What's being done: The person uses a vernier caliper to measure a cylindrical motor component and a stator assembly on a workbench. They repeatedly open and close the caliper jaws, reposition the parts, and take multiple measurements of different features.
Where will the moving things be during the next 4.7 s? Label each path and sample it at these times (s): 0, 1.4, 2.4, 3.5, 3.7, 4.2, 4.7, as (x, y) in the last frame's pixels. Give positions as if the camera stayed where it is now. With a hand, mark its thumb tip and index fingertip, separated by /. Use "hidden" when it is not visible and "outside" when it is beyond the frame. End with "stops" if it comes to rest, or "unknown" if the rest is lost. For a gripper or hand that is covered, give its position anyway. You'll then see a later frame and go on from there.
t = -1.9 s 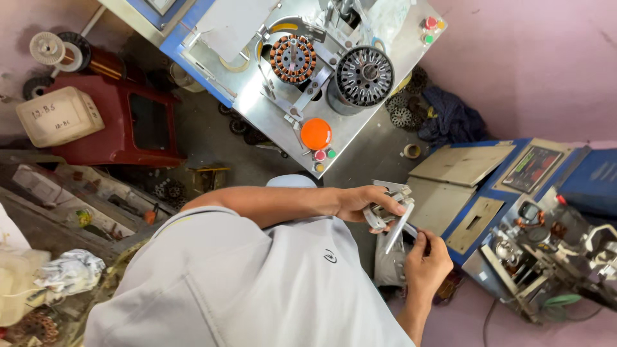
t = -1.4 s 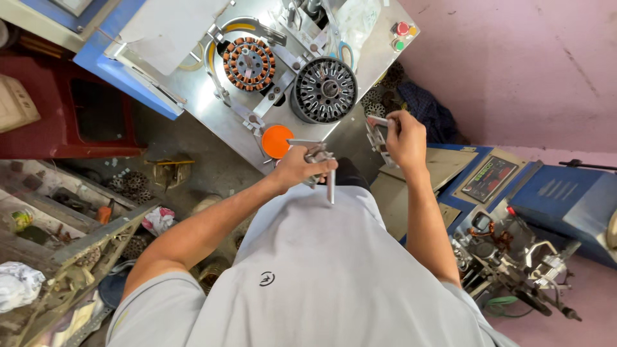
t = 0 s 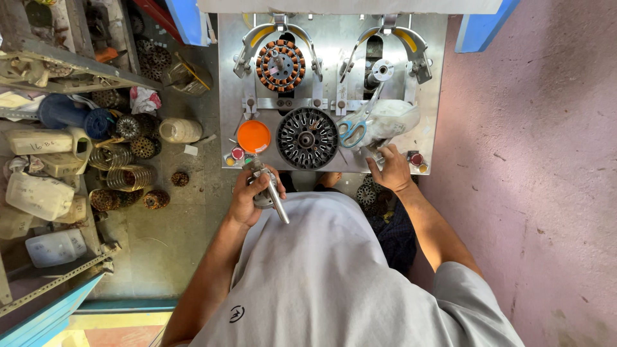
metal caliper-like tool with two long jaws: (265, 186) (263, 188) (253, 186) (262, 180) (270, 180) (267, 177) (256, 177)
small metal jaw fixture: (374, 154) (392, 148) stops
thin metal hex key: hidden hidden (356, 154) (354, 170) (361, 158) (327, 143) (328, 139)
right hand: (368, 158)/(378, 150) (383, 145)/(386, 137) (368, 172)/(359, 156) (362, 159)/(366, 155) (352, 158)/(355, 154) (312, 140)/(316, 143) (310, 131)/(315, 135)

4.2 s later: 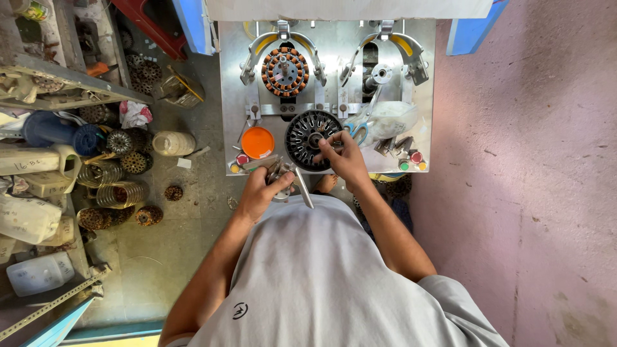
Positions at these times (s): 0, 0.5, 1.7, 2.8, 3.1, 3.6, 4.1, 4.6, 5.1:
metal caliper-like tool with two long jaws: (282, 177) (272, 177) (289, 170) (285, 170) (285, 170) (288, 172) (298, 178) (286, 179) (266, 169)
black slotted stator with shaft: (315, 139) (314, 140) (328, 139) (321, 142) (320, 143) (322, 147) (327, 146) (322, 135) (311, 138)
thin metal hex key: (336, 143) (337, 139) hidden hidden hidden hidden hidden (346, 132) (335, 139)
left hand: (290, 174)/(290, 175) (290, 182)/(279, 179) (293, 175)/(292, 179) (294, 176)/(294, 178) (294, 176)/(295, 178) (294, 175)/(293, 182) (304, 176)/(304, 182) (281, 167)/(293, 173) (253, 145)/(280, 159)
right hand: (323, 140)/(326, 144) (320, 132)/(324, 135) (348, 170)/(342, 146) (346, 169)/(337, 150) (343, 171)/(335, 151) (347, 175)/(339, 153) (357, 172)/(345, 152) (338, 141)/(332, 132) (323, 133)/(338, 120)

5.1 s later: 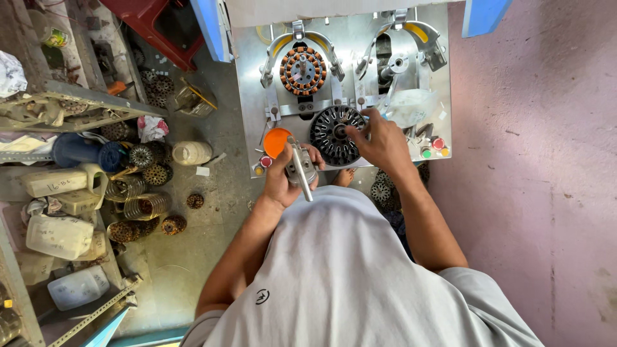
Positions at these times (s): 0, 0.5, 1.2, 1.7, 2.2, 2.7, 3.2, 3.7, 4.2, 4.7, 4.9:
metal caliper-like tool with two long jaws: (300, 167) (329, 144) (383, 191) (366, 137) (362, 127) (335, 175) (329, 223) (304, 166) (303, 166) (314, 167) (313, 168)
black slotted stator with shaft: (339, 132) (311, 145) (311, 145) (311, 145) (311, 145) (311, 145) (311, 145) (335, 131) (346, 136) (362, 145) (360, 146)
thin metal hex key: (365, 131) (356, 143) (409, 179) (402, 156) (395, 133) (409, 136) (404, 170) (391, 148) (382, 134) (398, 150) (396, 151)
left hand: (286, 144)/(312, 156) (308, 143)/(337, 129) (415, 246)/(396, 162) (399, 201)/(364, 115) (322, 145)/(352, 117) (356, 232)/(332, 143) (354, 276)/(324, 196) (315, 165)/(312, 174) (311, 172)/(315, 169) (324, 181)/(315, 171) (322, 183)/(314, 171)
right hand: (350, 127)/(363, 113) (366, 156)/(359, 139) (413, 186)/(407, 174) (419, 153)/(404, 128) (402, 144)/(394, 128) (417, 147)/(407, 131) (409, 180)/(396, 164) (346, 112)/(347, 123) (360, 160)/(361, 130) (363, 170)/(374, 139) (360, 171)/(372, 140)

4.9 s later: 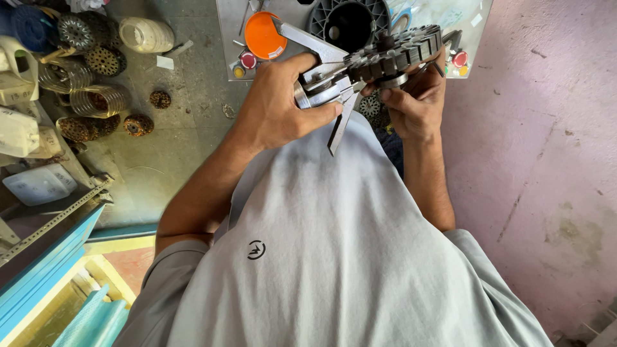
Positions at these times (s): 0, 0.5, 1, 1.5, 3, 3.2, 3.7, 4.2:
metal caliper-like tool with two long jaws: (325, 83) (325, 86) (325, 89) (309, 86) (365, 107) (377, 61) (428, 74) (357, 35)
black slotted stator with shaft: (393, 55) (397, 60) (402, 64) (365, 29) (349, 31) stops
thin metal hex key: (438, 68) (442, 76) (442, 83) hidden (428, 43) (436, 64) (442, 39) hidden
left hand: (336, 106)/(325, 87) (340, 105)/(332, 83) (342, 110)/(334, 82) (323, 114)/(318, 67) (330, 94)/(390, 90) (349, 70)/(384, 31) (429, 129)/(433, 23) (349, 34)/(374, 27)
right hand: (382, 91)/(408, 47) (384, 98)/(413, 46) (386, 102)/(422, 49) (373, 25)/(381, 22) (431, 58)/(423, 24) (443, 93)/(445, 61) (427, 96)/(438, 54) (390, 81)/(383, 46)

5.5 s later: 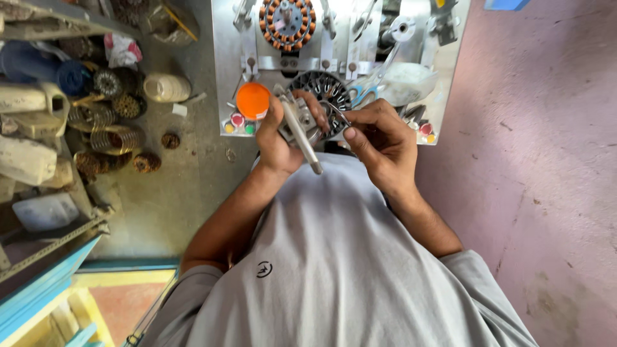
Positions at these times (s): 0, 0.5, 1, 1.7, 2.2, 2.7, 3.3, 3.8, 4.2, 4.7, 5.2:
metal caliper-like tool with two long jaws: (299, 125) (203, 127) (262, 185) (343, 282) (363, 279) (369, 280) (360, 214) (281, 132) (303, 143) (325, 154) (333, 149)
thin metal hex key: (340, 116) (415, 95) (342, 200) (283, 285) hidden hidden (368, 237) (315, 134) (332, 135) (345, 140) hidden
left hand: (268, 105)/(308, 107) (172, 108)/(221, 129) (262, 165)/(270, 188) (365, 283)/(333, 278) (391, 283)/(353, 274) (395, 281)/(359, 275) (348, 208)/(377, 213) (266, 158)/(304, 112) (302, 170)/(314, 115) (328, 172)/(329, 126) (310, 122)/(339, 129)
right hand: (345, 131)/(345, 117) (407, 99)/(409, 104) (365, 158)/(384, 152) (286, 295)/(288, 295) unknown

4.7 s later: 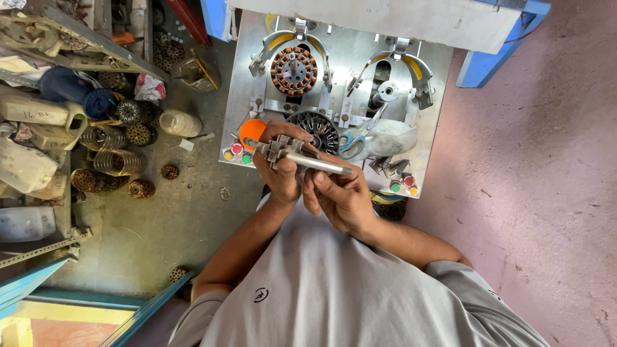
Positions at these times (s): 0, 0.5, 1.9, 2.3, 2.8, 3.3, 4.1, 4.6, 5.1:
metal caliper-like tool with two long jaws: (289, 154) (306, 167) (289, 167) stops
thin metal hex key: (313, 151) hidden (305, 172) (310, 172) (310, 167) (312, 174) (306, 170) (305, 174) (303, 176)
left hand: (287, 166)/(299, 135) (286, 138)/(313, 151) (280, 134)/(303, 166) (279, 130)/(304, 166) (280, 132)/(311, 165) (278, 131)/(310, 168) (278, 133)/(310, 166) (277, 135)/(307, 167) (276, 135)/(305, 169)
right hand: (320, 176)/(310, 153) (337, 180)/(321, 165) (300, 176)/(302, 164) (302, 176)/(307, 165) (299, 180)/(307, 165) (302, 178)/(308, 166) (297, 183)/(305, 167) (298, 179)/(302, 167) (296, 180)/(300, 167)

